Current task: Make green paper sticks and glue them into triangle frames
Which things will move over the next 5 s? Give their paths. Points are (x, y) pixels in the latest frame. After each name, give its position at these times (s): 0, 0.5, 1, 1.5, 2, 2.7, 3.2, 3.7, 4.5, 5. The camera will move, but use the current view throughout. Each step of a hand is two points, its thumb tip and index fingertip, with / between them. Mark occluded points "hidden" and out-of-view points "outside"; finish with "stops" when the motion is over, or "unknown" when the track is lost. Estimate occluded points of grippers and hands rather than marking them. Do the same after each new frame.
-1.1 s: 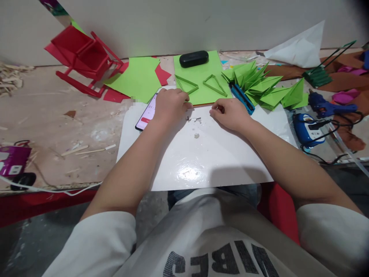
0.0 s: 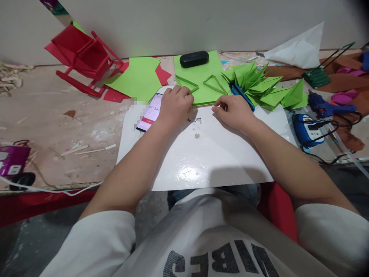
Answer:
green paper sheet: hidden (208, 106) (205, 106) (214, 131) (243, 203) (216, 175) (216, 189) (204, 193) (198, 144) (209, 132)
left hand: (187, 104)/(191, 106) (190, 109)/(195, 106) (188, 108)/(194, 109) (176, 94)/(186, 94) (193, 214)/(215, 197) (164, 193)/(174, 188) (153, 211)/(157, 200) (163, 215)/(149, 206) (199, 132)/(192, 117) (213, 108)/(213, 111)
right hand: (214, 109)/(214, 110) (217, 106)/(217, 102) (215, 105)/(211, 110) (240, 154)/(236, 157) (289, 204)/(292, 200) (258, 186)/(260, 180) (264, 189)/(261, 188) (253, 195)/(250, 197) (241, 248)/(236, 218) unknown

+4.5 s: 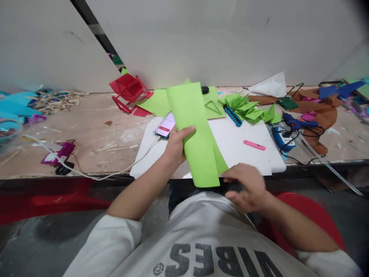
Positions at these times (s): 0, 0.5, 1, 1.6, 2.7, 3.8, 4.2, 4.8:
green paper sheet: (197, 136) (206, 134) (202, 150) (199, 141) (198, 125) (200, 123) stops
left hand: (197, 126)/(194, 121) (208, 117)/(209, 121) (200, 112)/(198, 110) (201, 111)/(185, 106) (198, 109)/(180, 103) (203, 115)/(198, 117) (201, 114)/(197, 114) (202, 112)/(197, 112)

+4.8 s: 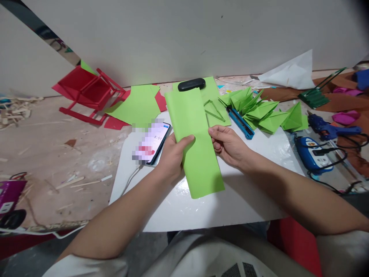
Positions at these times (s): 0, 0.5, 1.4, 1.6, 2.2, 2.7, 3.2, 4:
left hand: (199, 133)/(192, 125) (200, 134)/(193, 128) (199, 134)/(191, 128) (199, 135)/(191, 128) (199, 135)/(191, 127) (199, 135)/(192, 131) (200, 135)/(193, 129) (196, 132)/(191, 133)

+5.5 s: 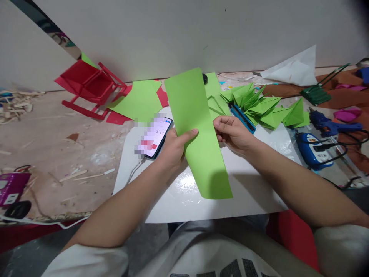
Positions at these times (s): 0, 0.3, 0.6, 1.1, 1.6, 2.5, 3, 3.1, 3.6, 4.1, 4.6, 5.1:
green paper sheet: (200, 135) (200, 136) (199, 136) (206, 128) (201, 137) (200, 165) (198, 175) (195, 176) (192, 177) (195, 180) (194, 180) (201, 184)
left hand: (203, 128)/(197, 125) (199, 124)/(194, 123) (181, 112)/(178, 121) (194, 123)/(186, 130) (180, 113)/(175, 120) (187, 118)/(178, 128) (189, 120)/(182, 125) (189, 117)/(182, 123) (187, 114)/(180, 120) (186, 115)/(182, 118) (187, 115)/(183, 119) (198, 122)/(188, 119)
right hand: (211, 124)/(215, 130) (203, 134)/(216, 138) (202, 134)/(216, 138) (208, 121)/(212, 127) (201, 131)/(215, 137) (205, 125)/(209, 137) (212, 116)/(215, 137) (210, 118)/(215, 138) (205, 125)/(218, 142) (210, 122)/(220, 138) (206, 125)/(220, 138) (206, 122)/(221, 138)

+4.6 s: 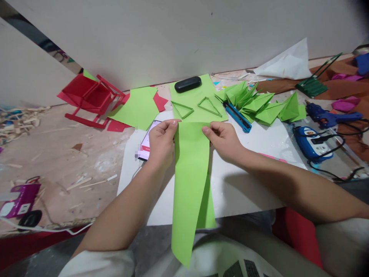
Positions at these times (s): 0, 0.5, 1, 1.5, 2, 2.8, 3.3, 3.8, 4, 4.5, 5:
green paper sheet: (192, 181) (198, 184) (201, 184) (203, 182) (202, 182) (202, 179) (203, 177) stops
left hand: (181, 118)/(178, 122) (190, 123)/(183, 121) (188, 124)/(181, 122) (188, 123)/(181, 125) (187, 125)/(180, 127) (185, 124)/(178, 124) (185, 125)/(179, 125) (186, 127)/(181, 126) (187, 127)/(180, 126) (191, 128)/(186, 124) (193, 129)/(187, 124)
right hand: (199, 126)/(215, 138) (199, 123)/(216, 138) (201, 123)/(213, 137) (203, 122)/(213, 136) (199, 124)/(211, 135) (199, 126)/(208, 130) (201, 125)/(206, 127) (201, 127)/(209, 127) (201, 127)/(211, 125) (199, 127)/(210, 124) (202, 124)/(208, 123)

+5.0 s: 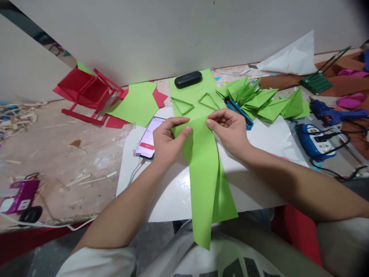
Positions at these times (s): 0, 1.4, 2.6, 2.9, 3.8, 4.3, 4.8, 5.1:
green paper sheet: (206, 175) (206, 174) (207, 175) (208, 176) (212, 172) (212, 163) (210, 166) (205, 168)
left hand: (193, 126)/(187, 120) (192, 128)/(189, 121) (189, 128)/(188, 123) (192, 128)/(187, 124) (199, 127)/(194, 127) (202, 128)/(194, 141) (196, 127)/(190, 133) (188, 120)/(183, 132)
right hand: (202, 121)/(209, 120) (202, 121)/(207, 120) (204, 120)/(209, 116) (204, 120)/(209, 117) (212, 108)/(220, 110) (225, 100)/(229, 101) (216, 106)/(224, 108) (210, 114)/(219, 114)

